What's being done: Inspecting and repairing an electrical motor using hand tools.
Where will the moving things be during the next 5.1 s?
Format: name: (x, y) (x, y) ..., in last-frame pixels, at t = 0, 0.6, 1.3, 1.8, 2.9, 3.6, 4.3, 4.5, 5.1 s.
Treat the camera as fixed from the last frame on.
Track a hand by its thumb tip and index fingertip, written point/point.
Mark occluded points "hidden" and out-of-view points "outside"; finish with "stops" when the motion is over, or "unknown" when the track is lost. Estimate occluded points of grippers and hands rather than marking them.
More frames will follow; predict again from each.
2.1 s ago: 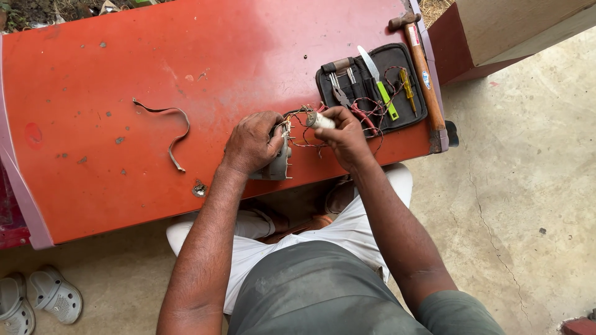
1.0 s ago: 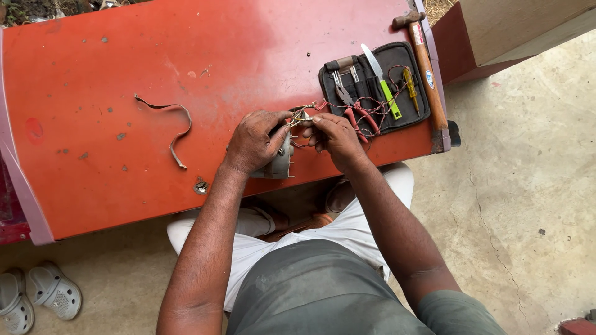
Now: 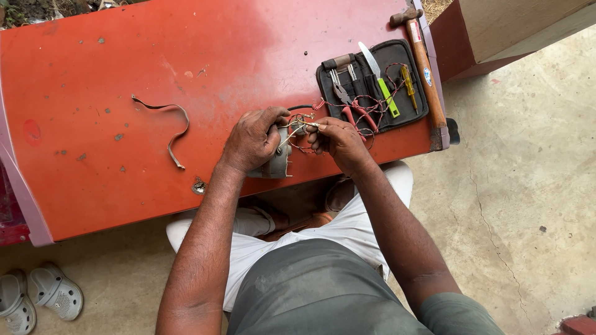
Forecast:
left hand: (273, 128)/(285, 113) (292, 129)/(292, 115) (293, 123)/(293, 122) (295, 124)/(294, 121) (295, 123)/(296, 120) (296, 123)/(295, 121) (294, 122)/(292, 121) (294, 123)/(292, 121) (286, 120)/(285, 115)
right hand: (322, 125)/(309, 129) (312, 124)/(300, 129) (303, 113)/(300, 131) (303, 126)/(297, 119) (308, 121)/(307, 118) (304, 125)/(302, 122) (304, 116)/(303, 127) (305, 121)/(303, 122) (331, 125)/(325, 125)

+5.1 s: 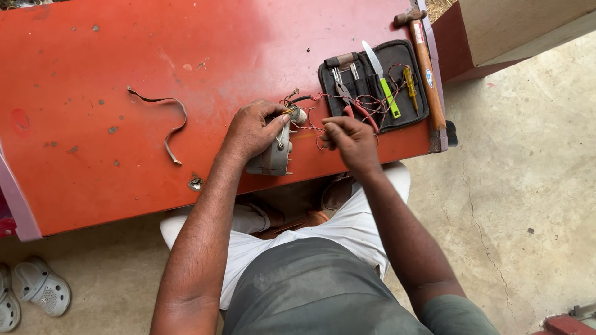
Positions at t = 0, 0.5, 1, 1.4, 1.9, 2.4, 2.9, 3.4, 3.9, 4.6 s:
left hand: (285, 118)/(284, 113) (284, 127)/(283, 114) (283, 129)/(281, 117) (283, 128)/(282, 118) (283, 120)/(283, 117) (281, 119)/(282, 116) (279, 116)/(279, 115) (274, 110)/(274, 111) (267, 106)/(270, 108) (263, 107)/(269, 109)
right hand: (330, 124)/(324, 124) (318, 85)/(318, 83) (275, 91)/(270, 88) (308, 81)/(305, 82) (294, 119)/(289, 108) (293, 112)/(296, 111) (288, 108)/(296, 116) (298, 121)/(301, 124) (312, 153)/(316, 148) (283, 88)/(283, 77)

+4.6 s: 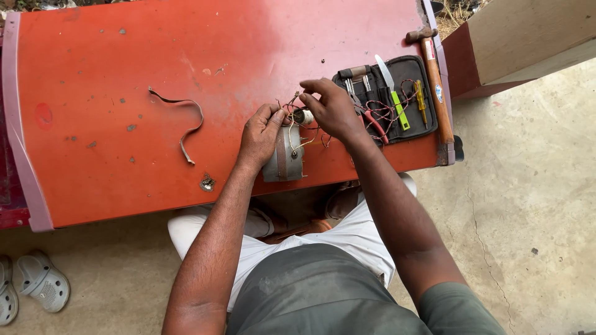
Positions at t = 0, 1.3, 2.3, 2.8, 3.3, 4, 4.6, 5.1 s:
grey electric motor with wires: (283, 154) (284, 154) (274, 134) (275, 136) (261, 133) stops
white cylindrical capacitor with yellow leads: (303, 117) (303, 117) (322, 131) (318, 135) hidden hidden (328, 135) (327, 138)
left hand: (281, 111)/(286, 113) (282, 114)/(275, 110) (269, 160)/(291, 122) (297, 154)/(291, 116) (321, 134)/(320, 116) (322, 132)/(320, 133) (320, 130)/(318, 130) (316, 131)/(314, 132)
right hand: (301, 93)/(302, 83) (316, 91)/(311, 92) (332, 116)/(327, 117) (328, 126)/(324, 125) (329, 130)/(326, 127) (329, 123)/(329, 135) (335, 131)/(332, 124) (328, 128)/(328, 135)

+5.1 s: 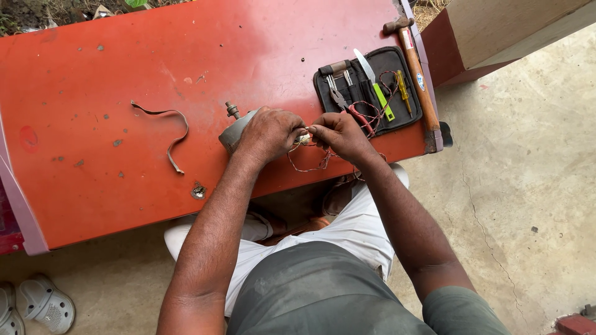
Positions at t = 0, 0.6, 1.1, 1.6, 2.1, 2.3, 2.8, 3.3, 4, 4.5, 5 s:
left hand: (300, 131)/(298, 132) (304, 129)/(300, 127) (305, 130)/(299, 129) (301, 126)/(295, 128) (298, 130)/(297, 126) (298, 129)/(297, 126) (303, 128)/(302, 125) (295, 120)/(298, 117) (287, 118)/(288, 111) (278, 127)/(271, 126) (278, 127)/(272, 128)
right hand: (312, 127)/(313, 134) (315, 126)/(313, 126) (310, 126)/(310, 127) (351, 110)/(350, 106) (316, 138)/(309, 147) (304, 65)/(312, 17) (312, 126)/(310, 128) (309, 122)/(307, 124) (314, 134)/(312, 136) (309, 151)/(302, 144) (304, 150)/(310, 131)

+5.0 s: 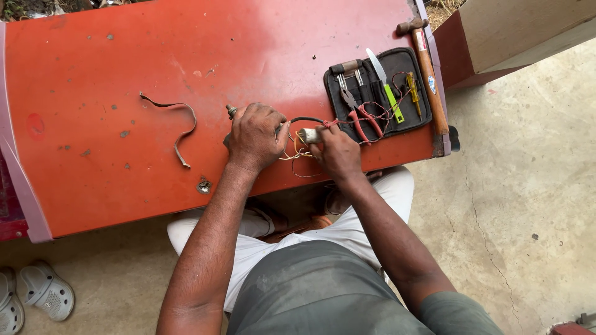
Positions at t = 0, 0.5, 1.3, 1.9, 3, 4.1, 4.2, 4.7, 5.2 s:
grey electric motor with wires: (254, 135) (254, 135) (256, 139) (252, 141) (241, 139) (237, 136) (244, 135) (257, 142) (260, 141)
white cylindrical capacitor with yellow leads: (310, 136) (381, 120) (358, 94) (307, 90) (176, 116) (175, 124) stops
left hand: (286, 124)/(280, 125) (285, 124)/(281, 126) (293, 133)/(286, 125) (290, 128)/(269, 126) (268, 130)/(263, 133) (262, 130)/(260, 124) (258, 131)/(259, 112) (224, 154)/(206, 132) (262, 170)/(225, 126)
right hand: (311, 149)/(317, 131) (378, 129)/(390, 118) (348, 100)/(366, 94) (305, 100)/(305, 89) (191, 123)/(176, 116) (270, 102)/(264, 96) (288, 115)/(287, 104) (273, 166)/(283, 130) (277, 159)/(290, 128)

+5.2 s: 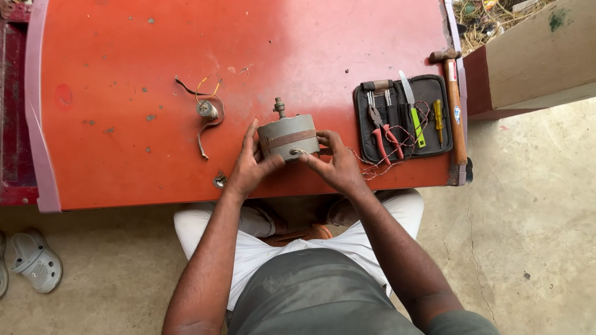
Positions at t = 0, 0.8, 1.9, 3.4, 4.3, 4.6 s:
grey electric motor with wires: (288, 139) (287, 124) (288, 135) (296, 138) stops
left hand: (286, 167)/(254, 119) (292, 153)/(263, 99) (299, 167)/(272, 113) (295, 168)/(306, 115) stops
right hand: (302, 159)/(317, 131) (306, 152)/(318, 113) (286, 139)/(293, 125) (329, 144)/(326, 136) stops

